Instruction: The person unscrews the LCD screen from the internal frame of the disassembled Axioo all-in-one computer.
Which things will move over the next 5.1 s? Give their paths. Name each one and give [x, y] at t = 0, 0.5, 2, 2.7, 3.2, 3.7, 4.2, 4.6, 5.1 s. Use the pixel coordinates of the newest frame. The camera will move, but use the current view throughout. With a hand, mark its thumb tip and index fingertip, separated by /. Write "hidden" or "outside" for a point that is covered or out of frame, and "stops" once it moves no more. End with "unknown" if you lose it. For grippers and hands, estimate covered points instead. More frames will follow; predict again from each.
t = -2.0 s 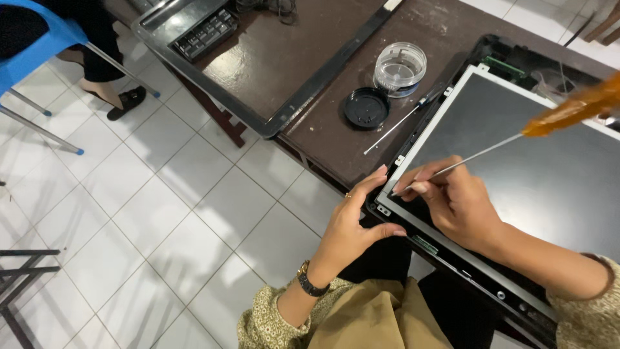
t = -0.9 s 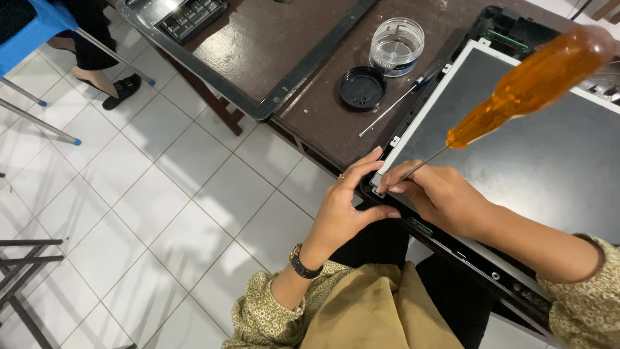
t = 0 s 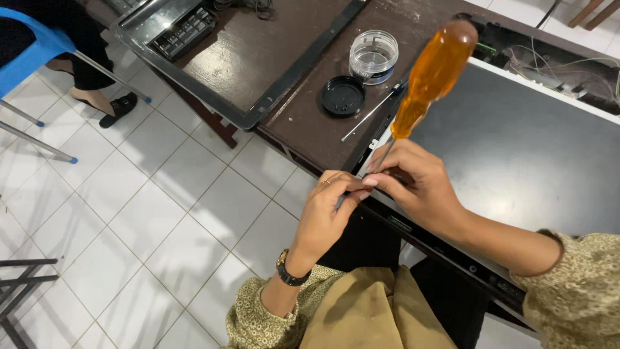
orange-handled screwdriver: [401, 130] [381, 139] [397, 131] [387, 126] [385, 134] [384, 128] [385, 131] [379, 136] [386, 130]
left hand: [370, 192]/[369, 190] [366, 190]/[363, 190] [401, 146]/[424, 112] [394, 151]/[401, 79] [415, 151]/[393, 109] [378, 144]/[404, 103] [405, 176]/[415, 108] [378, 151]/[389, 125] [376, 165]/[396, 148]
right hand: [365, 179]/[370, 174] [361, 175]/[355, 178] [371, 185]/[370, 188] [370, 183]/[361, 182] [365, 193]/[359, 189] [369, 188]/[347, 172] [372, 182]/[372, 185] [368, 190]/[351, 190] [367, 187]/[364, 184]

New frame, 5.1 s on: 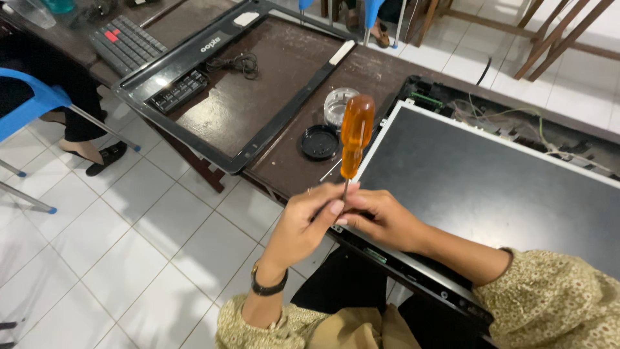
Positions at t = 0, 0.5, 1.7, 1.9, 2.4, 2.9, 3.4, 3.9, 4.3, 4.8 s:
orange-handled screwdriver: [349, 172] [342, 187] [334, 180] [326, 180] [338, 175] [341, 170] [342, 175] [341, 164] [356, 165] [360, 158]
left hand: [341, 200]/[357, 186] [349, 216]/[349, 206] [336, 217]/[339, 213] [335, 216]/[334, 214] [342, 217]/[334, 212] [336, 212]/[339, 206] [341, 215]/[337, 208] [337, 210]/[338, 205] [344, 212]/[342, 199] [343, 233]/[334, 227]

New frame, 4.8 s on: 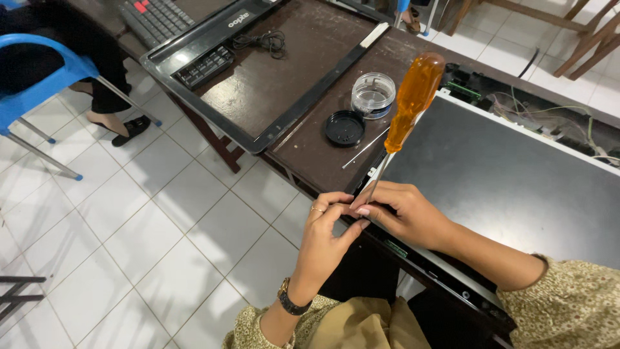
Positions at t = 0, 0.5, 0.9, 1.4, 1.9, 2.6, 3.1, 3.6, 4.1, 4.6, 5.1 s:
orange-handled screwdriver: [393, 145] [399, 139] [527, 142] [519, 174] [518, 181] outside outside outside outside outside outside
tiny screw: hidden [359, 215] [343, 182] [345, 124] hidden hidden hidden hidden hidden hidden hidden
left hand: [367, 221]/[357, 215] [367, 221]/[358, 216] [347, 182]/[344, 181] [345, 130]/[345, 123] [381, 202]/[379, 186] [369, 244]/[372, 225] [446, 273]/[449, 254] [449, 296]/[446, 268] [429, 302]/[429, 271] [422, 296]/[423, 264] [414, 260]/[424, 264]
right hand: [357, 208]/[351, 209] [359, 207]/[353, 208] [399, 163]/[388, 162] [397, 158]/[390, 151] [394, 167]/[384, 159] [555, 198]/[534, 185] outside outside outside outside outside

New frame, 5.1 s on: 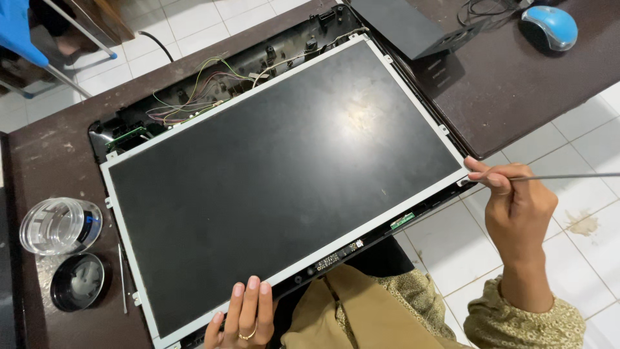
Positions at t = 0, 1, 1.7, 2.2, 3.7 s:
orange-handled screwdriver: [581, 175] outside [562, 107] [567, 96] [558, 109]
left hand: [258, 287]/[264, 283] [288, 282]/[268, 281] [393, 239]/[390, 224] [472, 176]/[472, 132] [459, 176]/[474, 178]
right hand: [502, 173]/[491, 180] [492, 172]/[484, 173] [471, 173]/[468, 168] [474, 170]/[469, 142] outside

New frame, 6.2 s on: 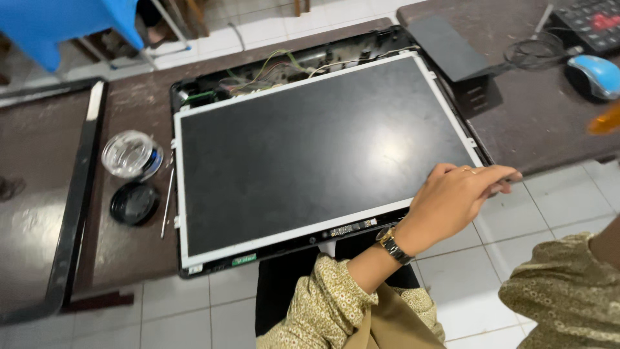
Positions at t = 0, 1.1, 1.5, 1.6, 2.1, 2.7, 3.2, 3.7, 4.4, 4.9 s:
orange-handled screwdriver: [596, 127] [583, 134] [579, 137] [582, 131] [597, 142] outside outside outside [538, 191] outside
left hand: [480, 191]/[516, 176] [497, 197]/[494, 187] [513, 210]/[507, 194] [515, 212]/[507, 202] [500, 208]/[520, 193] [498, 211]/[509, 201] [503, 213]/[510, 202] [497, 216]/[495, 202] [502, 202]/[491, 198] [503, 212]/[495, 198]

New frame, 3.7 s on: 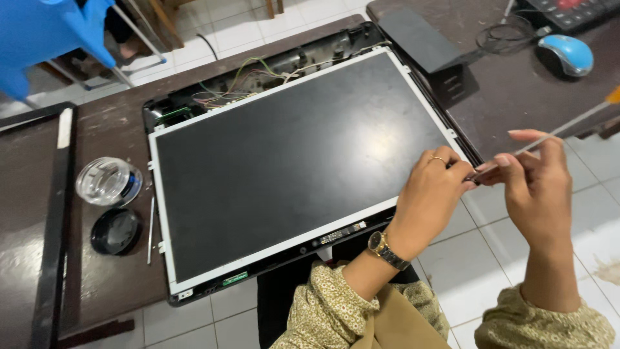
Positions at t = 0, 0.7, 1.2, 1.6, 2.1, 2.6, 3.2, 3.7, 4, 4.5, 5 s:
orange-handled screwdriver: [603, 105] [508, 160] [582, 127] [604, 128] [599, 129] [591, 139] [590, 197] [374, 205] [288, 230] [292, 244] hidden
tiny screw: hidden hidden hidden hidden hidden [472, 179] [467, 201] [221, 285] [76, 258] [101, 229] hidden
left hand: [470, 187]/[467, 174] [474, 174]/[463, 171] [476, 182]/[467, 170] [463, 184]/[474, 180] [467, 181]/[469, 177] [473, 184]/[463, 177] [467, 207]/[459, 199] [215, 281]/[215, 287] [78, 260]/[88, 260] [100, 233]/[101, 224] [178, 329]/[155, 305]
right hand: [506, 153]/[513, 143] [522, 159]/[498, 160] [521, 159]/[513, 144] [511, 169]/[493, 171] [497, 168]/[501, 160] [506, 171]/[491, 137] [554, 192]/[570, 189] [340, 203]/[342, 201] [244, 215]/[242, 211] [245, 231]/[239, 221] unknown

